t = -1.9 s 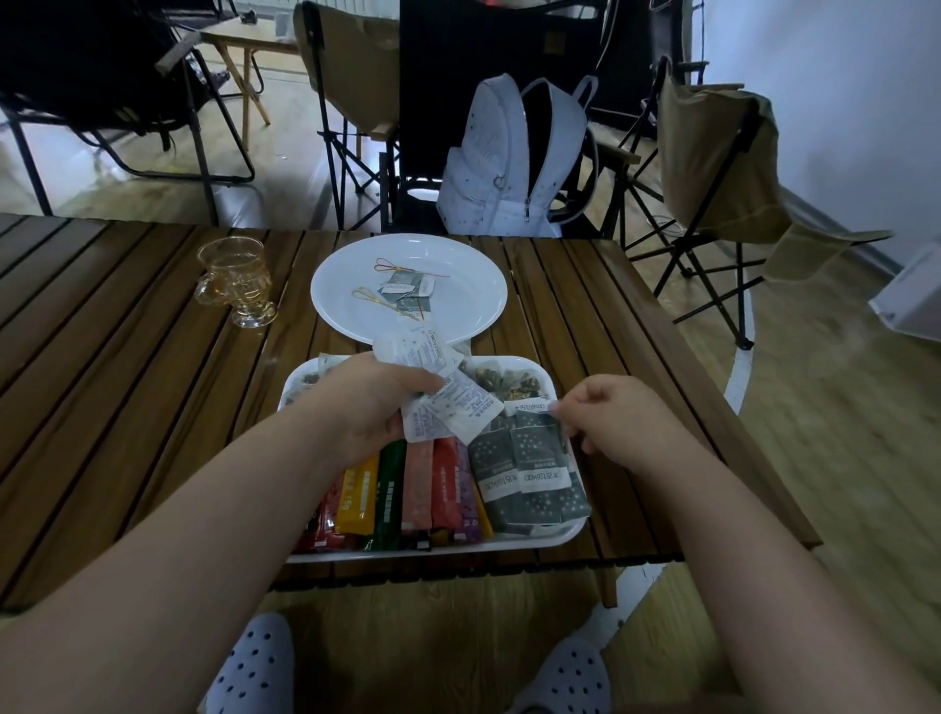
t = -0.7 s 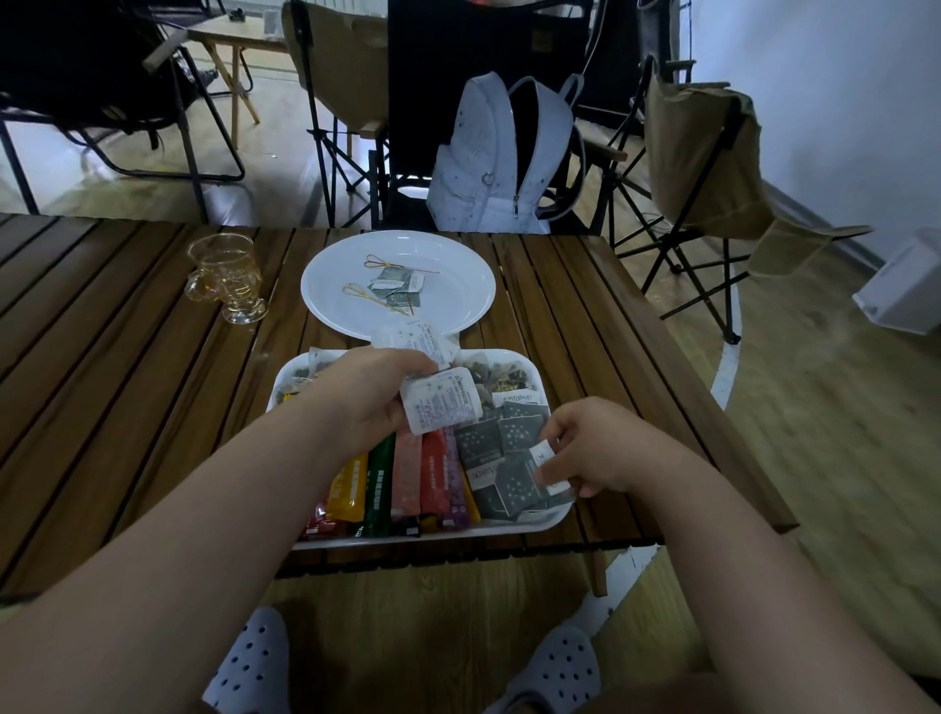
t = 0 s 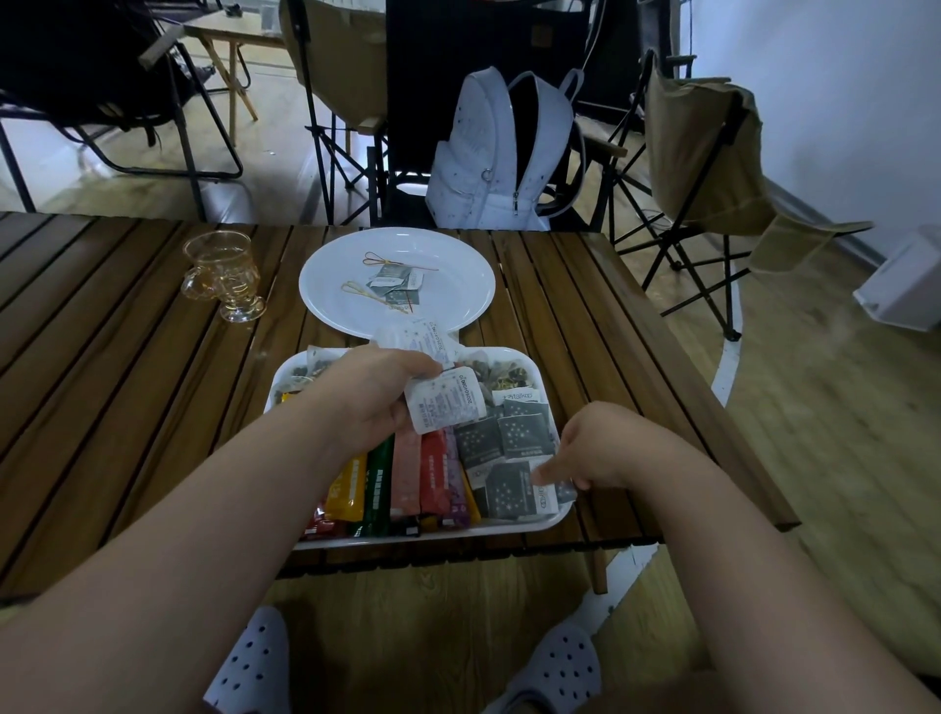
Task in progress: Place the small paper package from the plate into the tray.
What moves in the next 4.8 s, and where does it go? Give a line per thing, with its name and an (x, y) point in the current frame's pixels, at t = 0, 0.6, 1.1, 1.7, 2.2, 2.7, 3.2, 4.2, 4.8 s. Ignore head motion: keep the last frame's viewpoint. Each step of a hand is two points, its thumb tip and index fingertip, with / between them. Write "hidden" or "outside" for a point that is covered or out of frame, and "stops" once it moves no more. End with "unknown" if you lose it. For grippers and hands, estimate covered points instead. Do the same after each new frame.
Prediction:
small gray-green and white paper packet: (445, 399) (502, 382) (507, 421) (491, 427) (491, 427) hidden hidden hidden hidden
small gray-green and white paper packet: (416, 342) (424, 340) (417, 352) (441, 366) (521, 385) (513, 449) (512, 459) stops
small gray-green and white paper packet: hidden hidden hidden hidden (435, 368) (434, 371) (452, 379) (512, 411) hidden
small gray-green and white paper packet: hidden hidden hidden hidden hidden hidden (446, 346) (471, 367) (507, 403)
left hand: (443, 372)/(424, 343) (457, 369)/(446, 338) (420, 341)/(431, 339) (446, 367)/(445, 340) (441, 356)/(445, 349) (436, 368)/(442, 352) (457, 377)/(457, 360) (460, 376)/(467, 368) (492, 396)/(512, 390)
right hand: (530, 477)/(562, 480) (534, 366)/(529, 375) (513, 406)/(527, 401) (493, 359)/(499, 393) (538, 369)/(548, 368) (517, 461)/(515, 427) (506, 397)/(513, 408) (525, 424)/(524, 426) (524, 403)/(515, 402)

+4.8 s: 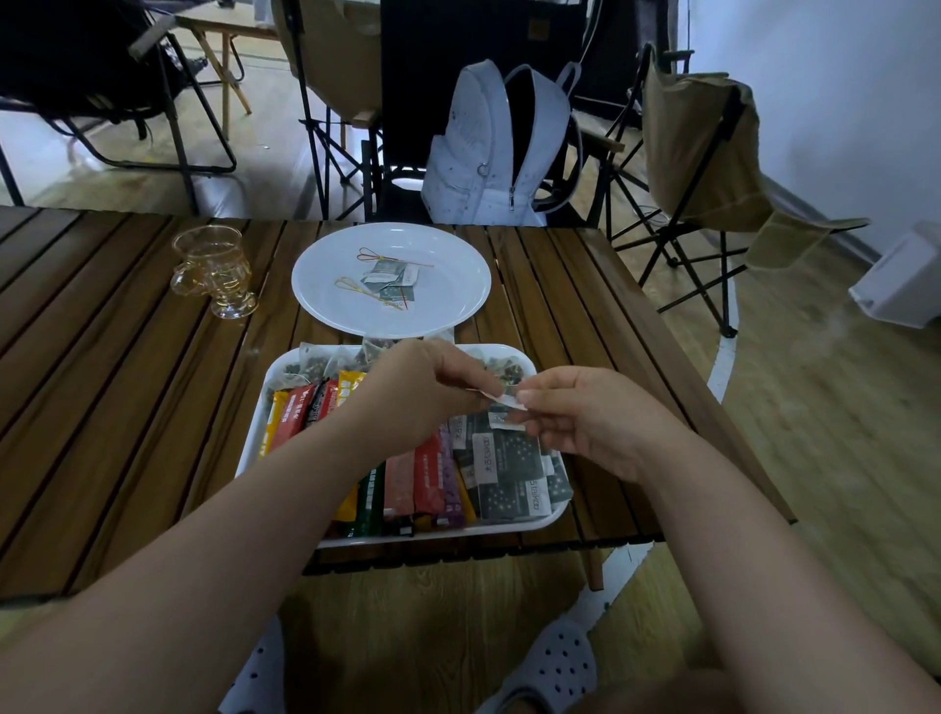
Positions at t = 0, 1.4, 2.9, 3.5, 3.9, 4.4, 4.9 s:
small gray-green and white paper packet: (503, 400) (510, 465) (500, 467) stops
left hand: (487, 394)/(507, 387) (419, 356)/(443, 359) (412, 309)/(402, 289) (410, 297)/(411, 268) (376, 277)/(390, 272) (391, 279)/(380, 257) (399, 267)/(399, 263)
right hand: (519, 401)/(511, 400) (522, 478)/(514, 477) (482, 320)/(477, 316) (477, 320)/(471, 315) (486, 324)/(480, 320) (487, 331)/(479, 327) (495, 347)/(485, 343)

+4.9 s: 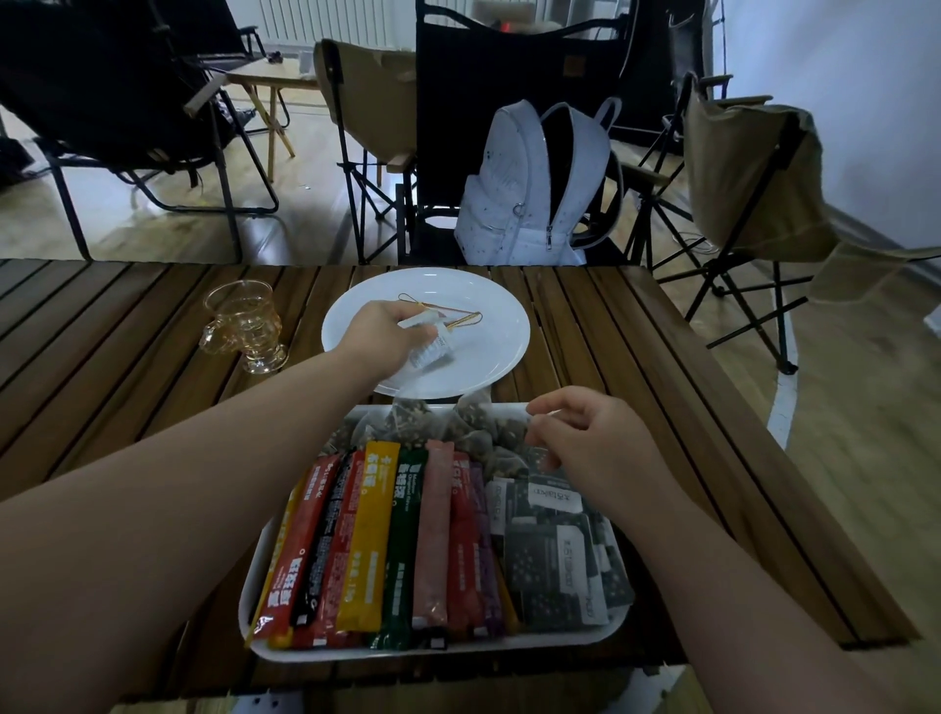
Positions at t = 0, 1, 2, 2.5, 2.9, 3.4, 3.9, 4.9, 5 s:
small gray-green and white paper packet: hidden hidden hidden (459, 424) (552, 458) (553, 526) (541, 588) stops
small gray-green and white paper packet: hidden hidden hidden hidden (442, 457) (432, 468) (458, 506) (576, 595) (579, 584)
small gray-green and white paper packet: (428, 342) (418, 346) (338, 412) (404, 439) (424, 443) (414, 452) (435, 475) (431, 483) (430, 492)
left hand: (432, 321)/(432, 316) (412, 319)/(411, 328) (340, 397)/(353, 399) (422, 422)/(426, 399) (439, 429)/(447, 405) (430, 436)/(436, 409) (448, 465)/(457, 428) (440, 474)/(453, 441) (440, 477)/(453, 447)
right hand: (539, 417)/(526, 412) (531, 420)/(520, 409) (475, 359)/(488, 339) (473, 434)/(479, 458) (589, 450)/(586, 454) (569, 541)/(570, 504) (562, 535)/(590, 541) (567, 479)/(568, 469) (584, 490)/(572, 465)

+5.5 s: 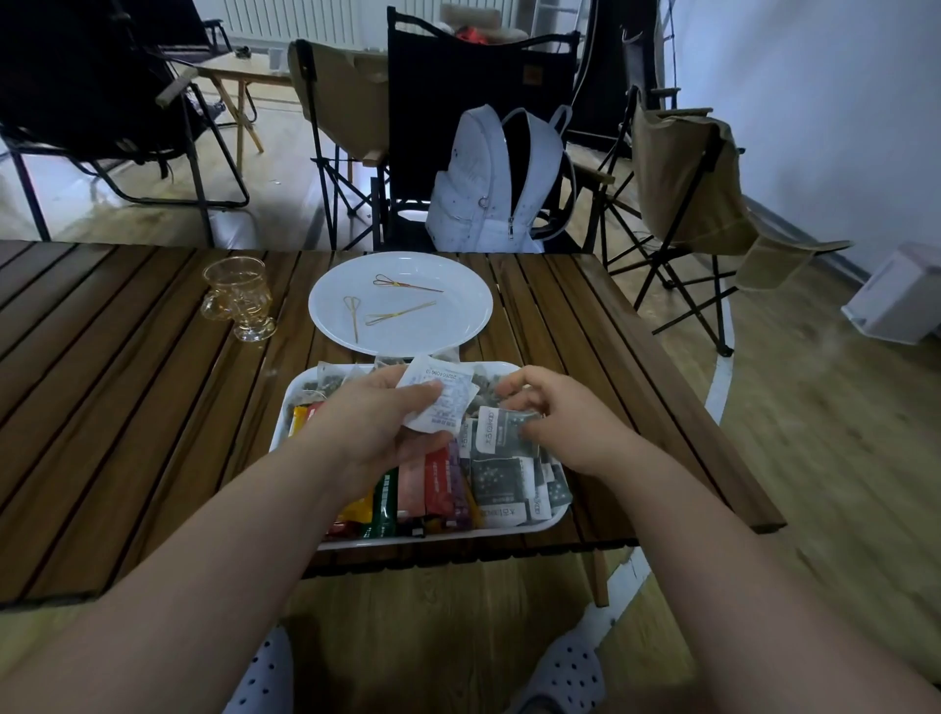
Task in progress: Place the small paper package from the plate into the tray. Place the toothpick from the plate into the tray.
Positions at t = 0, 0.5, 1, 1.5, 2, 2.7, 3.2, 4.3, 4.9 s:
small gray-green and white paper packet: (437, 396) (467, 400) (540, 373) (528, 446) (523, 443) (523, 443) (523, 443) hidden hidden
small gray-green and white paper packet: hidden (428, 383) (440, 379) (468, 375) (469, 381) (518, 478) (523, 492) stops
looped bamboo toothpick: (398, 312) (398, 312) (398, 312) (398, 312) (398, 312) (398, 312) (398, 312) (398, 312) (412, 281)
looped bamboo toothpick: (353, 317) (353, 317) (353, 317) (353, 317) (353, 317) (353, 317) (353, 317) hidden (406, 305)
left hand: (441, 386)/(452, 376) (457, 395)/(458, 374) (442, 376)/(450, 370) (465, 374)/(468, 364) (459, 377)/(465, 378) (460, 420)/(488, 418) (437, 392)/(454, 395) (392, 320)/(401, 310) (392, 311)/(391, 308)
right hand: (532, 428)/(496, 397) (486, 381)/(491, 396) (556, 351)/(553, 360) (535, 447)/(544, 424) (543, 410)/(551, 422) (540, 468)/(541, 469) (541, 440)/(568, 459) (493, 327)/(488, 346) (509, 330)/(505, 351)

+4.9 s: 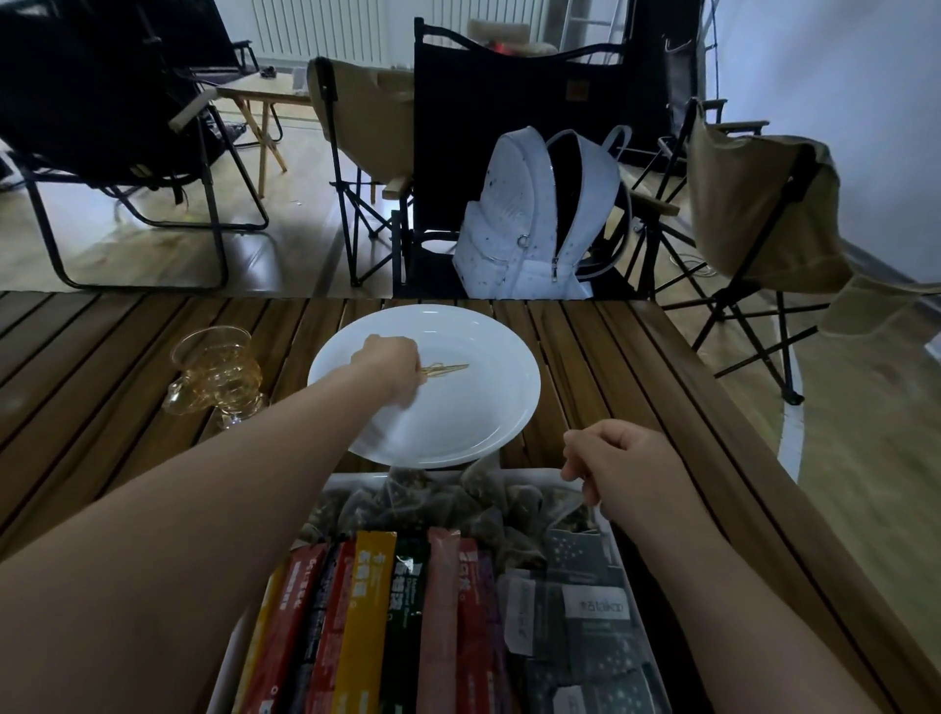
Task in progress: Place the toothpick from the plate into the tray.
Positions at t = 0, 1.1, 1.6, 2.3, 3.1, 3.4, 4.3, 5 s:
looped bamboo toothpick: (438, 368) outside (628, 657) (553, 685) hidden hidden hidden (544, 688)
looped bamboo toothpick: (438, 371) (499, 670) (459, 572) (445, 526) (507, 602) (522, 612) (520, 674) (520, 674)
looped bamboo toothpick: (429, 374) (494, 696) (438, 611) (414, 604) (487, 655) (513, 639) (493, 583) (538, 600)
left hand: (412, 381)/(411, 376) (528, 705)/(530, 682) (424, 610)/(449, 670) (425, 579)/(446, 603) (500, 651)/(515, 660) (510, 657)/(525, 680) (511, 582)/(525, 604) (504, 575)/(529, 573)
right hand: (570, 436)/(565, 469) (597, 712)/(592, 706) (657, 686)/(672, 713) (566, 710)/outside (572, 599)/(565, 619) (589, 660)/(597, 685) outside (602, 642)/(615, 700)

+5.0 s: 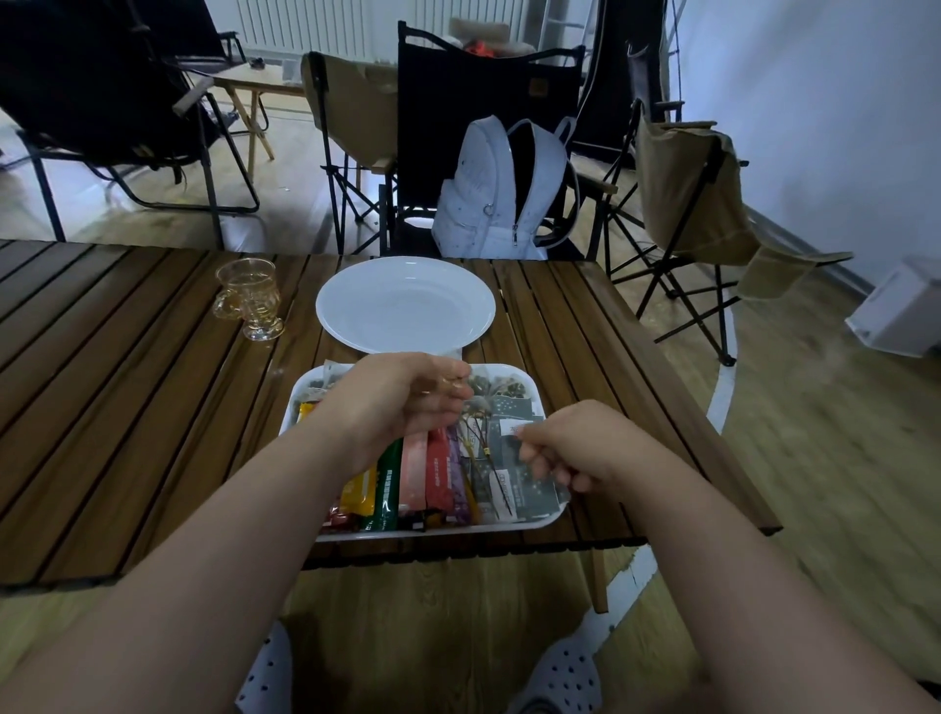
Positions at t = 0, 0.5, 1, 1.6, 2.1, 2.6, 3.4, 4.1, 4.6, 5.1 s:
looped bamboo toothpick: (477, 398) (497, 408) (543, 445) (516, 459) stops
amber glass mug: (251, 297) (251, 297) (251, 297) (251, 297) (251, 297) (251, 297) (251, 297) (251, 297) (247, 297) (236, 336)
left hand: (454, 371)/(470, 377) (480, 421)/(489, 419) (467, 384)/(472, 373) (436, 376)/(445, 373) (371, 372)/(385, 372) (332, 373)/(342, 372) (285, 413)/(286, 421) (275, 427)/(277, 435) (235, 307)/(218, 299) (192, 332)/(207, 337)
right hand: (519, 432)/(525, 463) (531, 381)/(534, 368) (538, 450)/(547, 462) (513, 463)/(527, 478) (515, 443)/(533, 468) (515, 427)/(530, 453) (552, 399)/(556, 405) (551, 429)/(550, 441) (502, 366)/(501, 358) (497, 366)/(494, 358)

